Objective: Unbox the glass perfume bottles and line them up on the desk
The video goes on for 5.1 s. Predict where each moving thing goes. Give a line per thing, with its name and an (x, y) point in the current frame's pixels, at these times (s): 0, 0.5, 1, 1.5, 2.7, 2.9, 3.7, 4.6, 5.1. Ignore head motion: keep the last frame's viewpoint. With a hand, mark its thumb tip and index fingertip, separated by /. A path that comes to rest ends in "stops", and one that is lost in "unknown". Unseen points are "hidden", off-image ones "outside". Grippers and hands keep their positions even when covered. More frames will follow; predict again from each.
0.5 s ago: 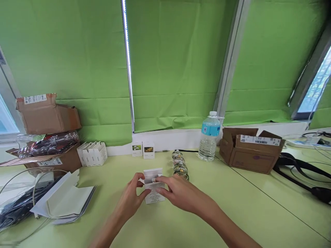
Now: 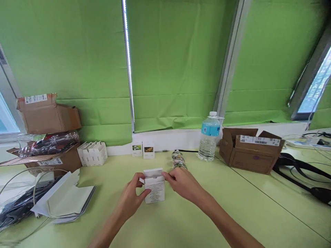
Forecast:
white perfume box with green flower picture: (155, 189) (154, 188) (150, 188) (154, 190) (153, 190) (153, 188) (145, 182) stops
glass perfume bottle with silver cap: hidden (154, 180) hidden hidden hidden (160, 191) (163, 192) (160, 202) (159, 202)
left hand: (148, 189)/(145, 181) (150, 196)/(148, 178) (140, 197)/(145, 187) (141, 201)/(150, 189) (140, 199)/(148, 188) (140, 197)/(147, 187) (130, 191)/(137, 181) (163, 209)/(164, 200) (160, 206)/(161, 196)
right hand: (163, 172)/(172, 188) (163, 182)/(157, 183) (157, 184)/(157, 186) (159, 194)/(155, 191) (159, 195)/(154, 190) (157, 192)/(156, 190) (170, 183)/(171, 185) (168, 193)/(169, 195) (170, 195)/(170, 197)

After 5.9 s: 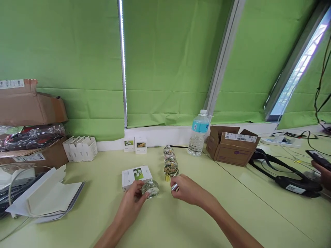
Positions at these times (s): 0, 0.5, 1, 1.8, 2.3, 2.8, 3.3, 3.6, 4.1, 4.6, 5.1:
glass perfume bottle with silver cap: (150, 189) (171, 185) (183, 179) (178, 180) (178, 181) (178, 181) (178, 181) (177, 181) (179, 182) (174, 178) (174, 178)
left hand: (148, 192)/(147, 186) (159, 188)/(157, 184) (171, 181)/(166, 177) (151, 191)/(150, 193) (151, 192)/(151, 194) (151, 193)/(150, 194) (151, 193)/(150, 194) (151, 193)/(151, 194) (150, 192)/(150, 194) (137, 187)/(133, 171) (129, 183)/(125, 169)
right hand: (178, 191)/(174, 192) (189, 191)/(185, 189) (192, 194)/(189, 193) (177, 191)/(170, 190) (179, 187)/(175, 187) (183, 193)/(179, 197) (186, 193)/(175, 190) (187, 189)/(176, 182) (175, 199)/(181, 204) (166, 198)/(168, 205) (162, 200)/(166, 209)

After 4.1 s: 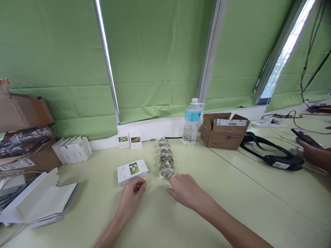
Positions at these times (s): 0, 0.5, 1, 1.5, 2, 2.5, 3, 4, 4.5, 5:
white perfume box with green flower picture: (132, 171) (133, 170) (127, 167) (123, 162) (132, 180) (137, 186) (137, 187) (142, 185) (143, 185) (133, 185)
white cardboard insert: hidden hidden hidden hidden (132, 163) (140, 173) (141, 174) (146, 169) (146, 168) (156, 159)
left hand: (146, 184)/(147, 186) (134, 181)/(129, 166) (126, 178)/(121, 165) (119, 168)/(121, 166) (129, 190)/(132, 181) (132, 198)/(134, 185) (132, 199)/(133, 186) (135, 200)/(137, 186) (134, 203)/(135, 193) (125, 189)/(124, 189)
right hand: (171, 188)/(176, 192) (162, 188)/(165, 194) (158, 190)/(162, 198) (156, 190)/(159, 197) (155, 182)/(151, 183) (153, 182)/(149, 174) (153, 179)/(153, 187) (158, 174)/(157, 178) (160, 175)/(158, 177) (173, 155)/(172, 161)

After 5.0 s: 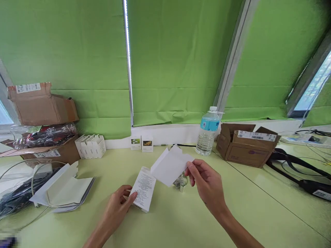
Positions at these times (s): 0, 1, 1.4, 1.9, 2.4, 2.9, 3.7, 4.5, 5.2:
white perfume box with green flower picture: (144, 189) (140, 190) (140, 190) (140, 190) (140, 190) (140, 190) (140, 190) (140, 182) (105, 146)
white cardboard insert: (171, 166) (153, 205) (137, 191) (142, 188) (116, 170) (67, 170) (69, 186) (66, 187) (66, 187)
left hand: (138, 191)/(136, 191) (137, 205)/(143, 188) (123, 184)/(112, 173) (138, 196)/(129, 172) (114, 177)/(108, 166) (56, 178)/(59, 168) (57, 178)/(60, 172) (132, 198)/(131, 180) (108, 151)/(106, 151)
right hand: (189, 165)/(188, 170) (169, 181)/(165, 186) (159, 196)/(154, 199) (163, 187)/(159, 181) (159, 194)/(153, 194) (157, 199)/(153, 201) (154, 204)/(150, 209) (152, 213)/(146, 196) (154, 208)/(149, 203)

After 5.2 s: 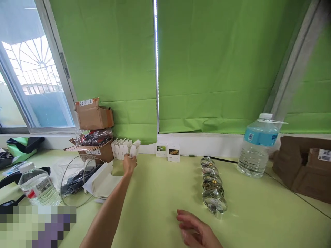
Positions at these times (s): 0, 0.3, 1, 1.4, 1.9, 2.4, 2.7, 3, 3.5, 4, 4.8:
white perfume box with dark yellow flower picture: (174, 153) (174, 153) (174, 153) (174, 155) (178, 190) (185, 210) (181, 199) (183, 200) (183, 201) (181, 199) (179, 201)
white cardboard insert: hidden hidden hidden hidden hidden hidden hidden hidden hidden (180, 192) (178, 199)
left hand: (136, 155)/(134, 155) (137, 153)/(135, 154) (174, 158)/(173, 146) (175, 158)/(175, 153) (181, 186)/(176, 181) (193, 221)/(188, 193) (190, 216)/(182, 185) (187, 218)/(183, 190) (189, 216)/(182, 190) (185, 208)/(175, 185) (179, 200)/(181, 190)
right hand: (184, 228)/(177, 219) (183, 229)/(176, 222) (183, 234)/(178, 225) (185, 233)/(179, 226) (192, 216)/(186, 201) (197, 205)/(186, 193) (190, 204)/(182, 197) (190, 203)/(189, 205) (193, 202)/(199, 205) (191, 181)/(184, 185) (190, 202)/(179, 197)

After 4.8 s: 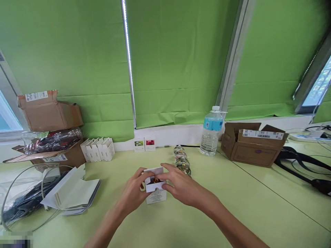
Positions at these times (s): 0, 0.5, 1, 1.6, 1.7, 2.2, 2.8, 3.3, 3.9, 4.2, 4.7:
white perfume box with dark yellow flower picture: (156, 188) (155, 188) (155, 189) (151, 188) (152, 187) (152, 186) (154, 188) (154, 187) (153, 184) (147, 179) (139, 177)
glass perfume bottle with gold cap: (156, 180) (155, 178) (155, 180) hidden hidden hidden hidden hidden (161, 182) (163, 179) (163, 177)
left hand: (155, 187)/(156, 178) (153, 186)/(143, 182) (153, 196)/(149, 176) (143, 193)/(148, 182) (142, 194)/(148, 181) (142, 194)/(148, 181) (141, 196)/(149, 182) (141, 196)/(150, 182) (141, 192)/(147, 180) (136, 190)/(141, 177) (127, 187)/(133, 175)
right hand: (164, 186)/(154, 184) (162, 176)/(166, 180) (164, 182)/(157, 184) (158, 182)/(155, 184) (156, 186)/(154, 187) (158, 187)/(157, 183) (157, 190)/(153, 189) (159, 192)/(153, 185) (158, 185)/(158, 186) (160, 180)/(158, 183) (161, 178)/(159, 181)

